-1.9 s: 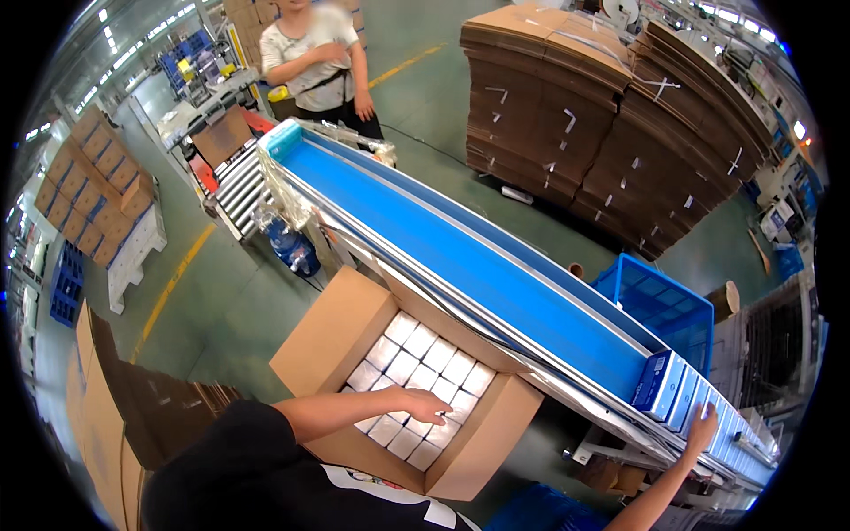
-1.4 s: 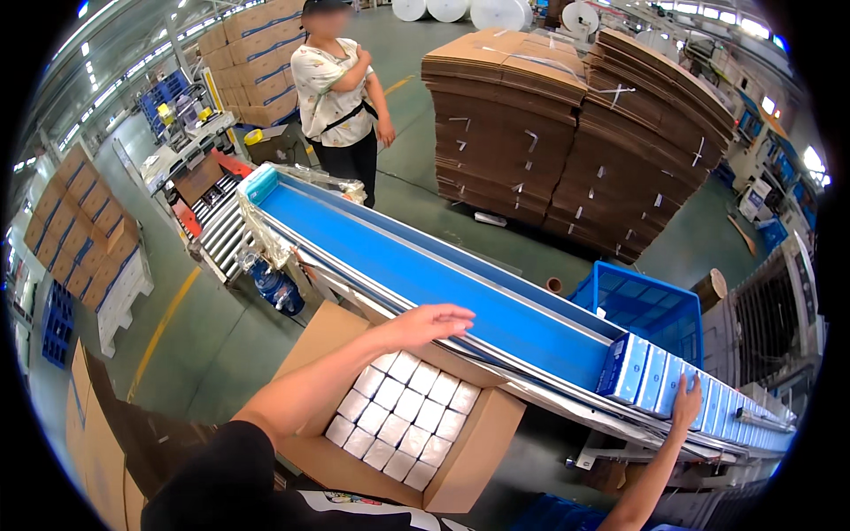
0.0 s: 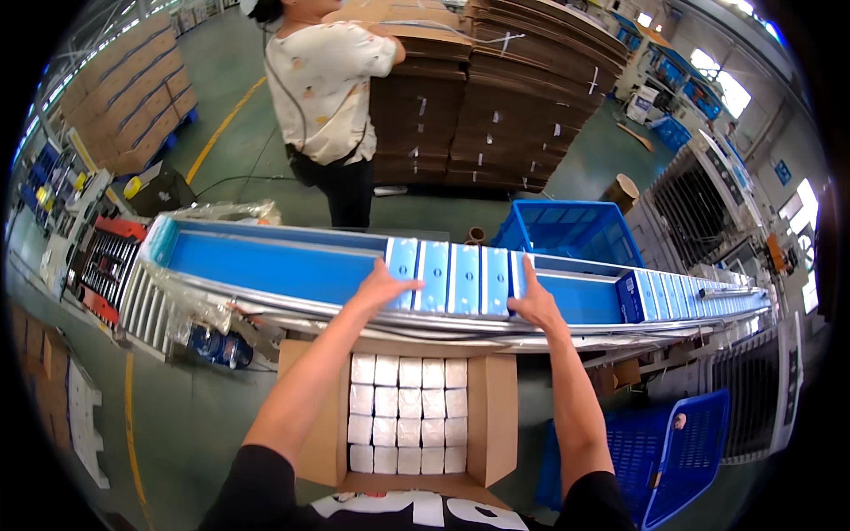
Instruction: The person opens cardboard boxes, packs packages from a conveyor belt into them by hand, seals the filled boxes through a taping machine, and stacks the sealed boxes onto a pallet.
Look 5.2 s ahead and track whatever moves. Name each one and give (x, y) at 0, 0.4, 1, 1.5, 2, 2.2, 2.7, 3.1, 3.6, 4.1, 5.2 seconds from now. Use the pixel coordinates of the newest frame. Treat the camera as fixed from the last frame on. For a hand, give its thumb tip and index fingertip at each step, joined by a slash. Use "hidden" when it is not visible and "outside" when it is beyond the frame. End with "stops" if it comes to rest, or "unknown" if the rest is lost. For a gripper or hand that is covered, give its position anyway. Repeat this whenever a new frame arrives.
row of five blue tissue packs: (458, 279) (430, 337) (416, 466) (414, 471) (426, 477) stops
row of five blue tissue packs: (653, 295) (653, 295) (653, 295) (647, 297) (583, 295) (546, 289) (455, 404) (425, 439) (412, 445) (427, 448) (427, 448)
row of five blue tissue packs: (695, 296) (695, 296) (695, 296) (695, 296) (695, 296) (695, 296) (695, 296) (695, 296) (695, 296) (640, 297) (418, 408)
left hand: (416, 281)/(396, 265) (374, 351)/(331, 284) (400, 449)/(393, 438) (474, 467)/(460, 453) (477, 277)/(474, 273) (480, 276)/(460, 265) (382, 404)/(347, 359) (406, 422)/(389, 416) (432, 434)/(418, 418) (496, 412)/(489, 403) (376, 378)/(361, 366)
right hand: (516, 305)/(534, 260) (513, 370)/(539, 302) (434, 460)/(438, 446) (642, 309)/(632, 306) (609, 297)/(615, 293) (561, 296)/(576, 293) (503, 413)/(561, 365) (443, 409)/(458, 406) (559, 389)/(547, 374) (659, 287)/(662, 292) (454, 402)/(472, 390)

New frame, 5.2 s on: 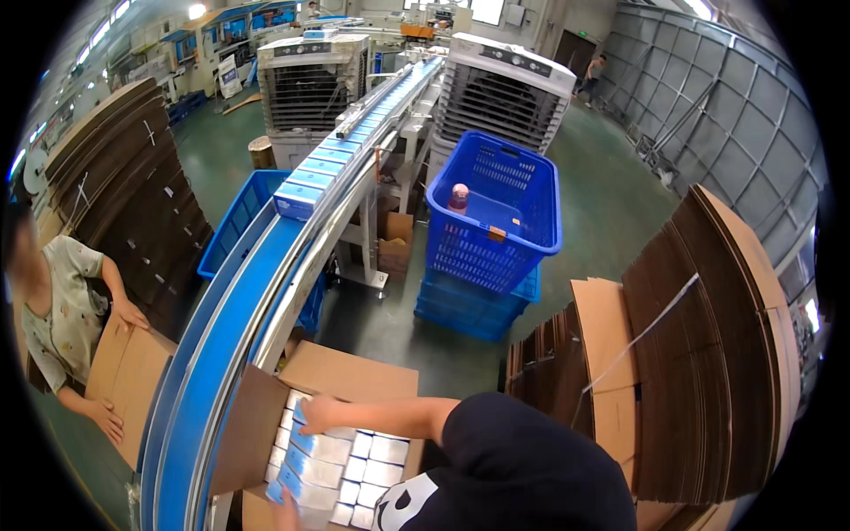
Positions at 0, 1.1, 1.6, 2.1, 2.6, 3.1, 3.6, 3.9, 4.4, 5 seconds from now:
row of five blue tissue packs: (320, 170) (297, 213) (227, 307) (203, 409) (269, 463) (272, 464) (267, 472) (276, 471) (277, 471) (267, 453)
left hand: (280, 485)/(274, 490) (310, 415)/(307, 419) (204, 355)/(203, 360) (230, 468)/(193, 479) (309, 479)/(276, 472) (264, 472)/(270, 471) (274, 506)/(267, 503) (331, 496)/(290, 487) (283, 489)/(249, 477) (281, 489)/(251, 497)
right hand: (308, 432)/(308, 410) (305, 169)/(320, 164) (250, 267)/(261, 251) (237, 347)/(225, 291) (296, 447)/(266, 425) (308, 500)/(280, 499) (279, 505)/(255, 488) (263, 498)/(267, 478) (284, 470)/(260, 457) (282, 466)/(262, 456)

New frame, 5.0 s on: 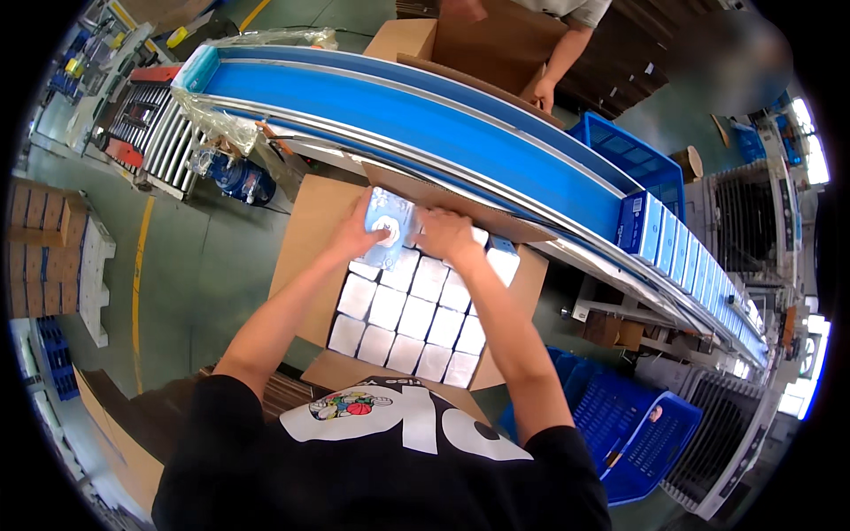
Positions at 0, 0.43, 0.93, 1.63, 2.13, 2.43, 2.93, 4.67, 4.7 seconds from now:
cardboard box of tissue packs: (416, 289) (416, 289) (416, 289) (422, 290) (439, 297) (440, 296) (395, 277) (356, 318) (345, 314)
left hand: (383, 231)/(367, 188) (381, 231)/(378, 194) (387, 237)/(389, 209) (376, 358)/(397, 317) (394, 309)/(401, 265) unknown
right hand: (416, 241)/(424, 213) (358, 248)/(383, 195) (442, 246)/(443, 233) (488, 316)/(495, 299) (553, 373)/(549, 378) (535, 386)/(539, 383) (470, 280)/(490, 239) (396, 285)/(407, 292) (379, 281)/(391, 287)

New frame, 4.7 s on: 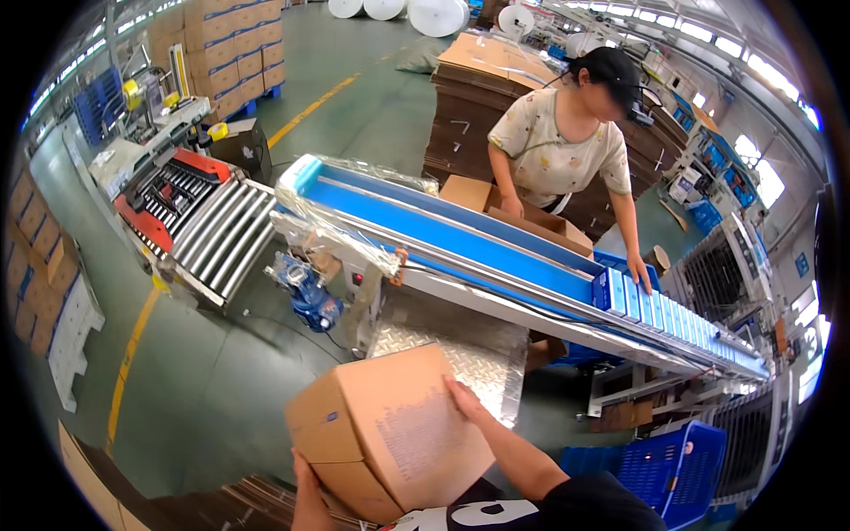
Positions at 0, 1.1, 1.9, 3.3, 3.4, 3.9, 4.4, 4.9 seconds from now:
cardboard box of tissue packs: (389, 429) (186, 314) (225, 215) (325, 229) stops
left hand: (291, 446)/(308, 447) (131, 339)/(144, 345) (192, 193)/(190, 199) (103, 330)/(108, 337) (92, 306)/(96, 310) (79, 313)/(82, 318) (75, 317)/(77, 322) (67, 211)/(70, 214)
right hand: (448, 379)/(449, 389) (222, 258)/(234, 277) (257, 210)/(268, 216) (183, 235)/(196, 230) (172, 276)/(183, 274) (124, 260)/(129, 264) (100, 242)/(104, 242) (124, 146)/(127, 145)

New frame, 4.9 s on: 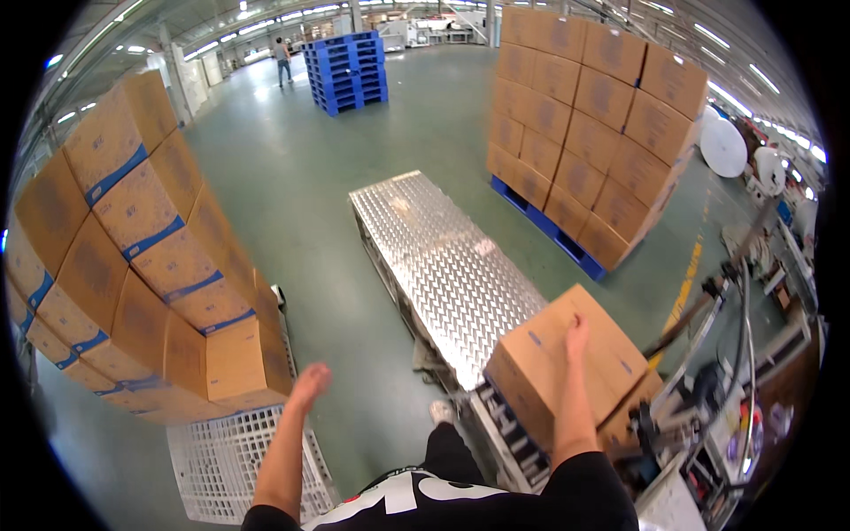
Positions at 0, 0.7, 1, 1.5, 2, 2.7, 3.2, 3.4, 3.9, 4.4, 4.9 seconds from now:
cardboard box of tissue packs: (635, 412) (635, 412) (635, 412) hidden hidden hidden (536, 341) (575, 375) (537, 372) (520, 364) (277, 310)
cardboard box of tissue packs: (564, 365) (465, 328) (465, 339) (358, 354) (227, 343) (227, 368) (214, 366) stops
left hand: (321, 371)/(323, 367) (355, 370)/(358, 382) (404, 363)/(417, 371) (310, 401)/(319, 400) (172, 377)/(186, 382) (176, 399)/(182, 403) (332, 377)/(345, 389) (410, 344)/(417, 357) (434, 415)/(433, 422) (461, 405)/(471, 418) (200, 353)/(209, 352)
right hand: (570, 323)/(573, 318) (475, 267)/(479, 272) (509, 257)/(502, 269) (379, 255)/(385, 270) (231, 310)/(246, 315) (238, 335)/(248, 332) (553, 323)/(556, 325) (624, 342)/(634, 342) (584, 327)/(589, 336) (595, 300)/(588, 312) (351, 242)/(344, 252)

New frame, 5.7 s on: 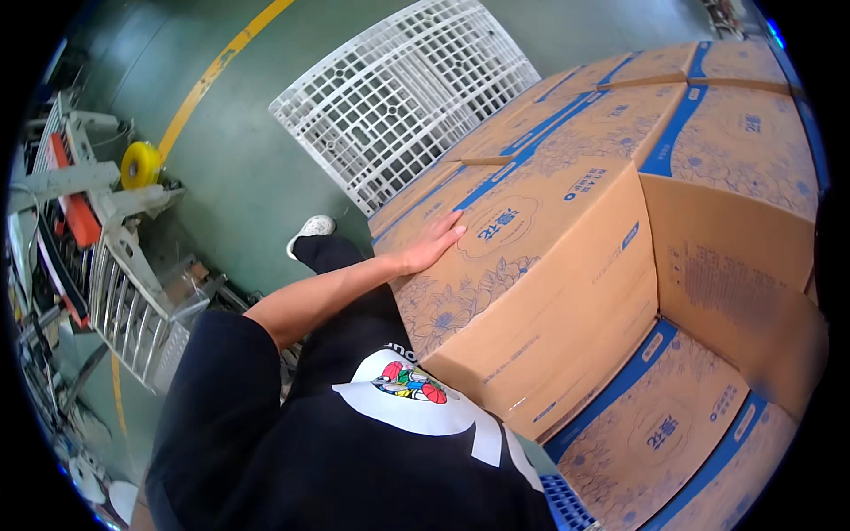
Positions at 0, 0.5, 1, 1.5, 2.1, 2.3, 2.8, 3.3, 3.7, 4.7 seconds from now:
cardboard box of tissue packs: (525, 292) (540, 292) (528, 296) (476, 244) (482, 231) (506, 244) (559, 286) hidden hidden hidden
right hand: (493, 405)/(480, 392) (529, 413)/(515, 403) (528, 414)/(516, 404) (525, 432)/(516, 422) (540, 429)/(529, 419) (543, 425)/(532, 413) (437, 321)/(416, 308) (320, 9)/(319, 23) unknown

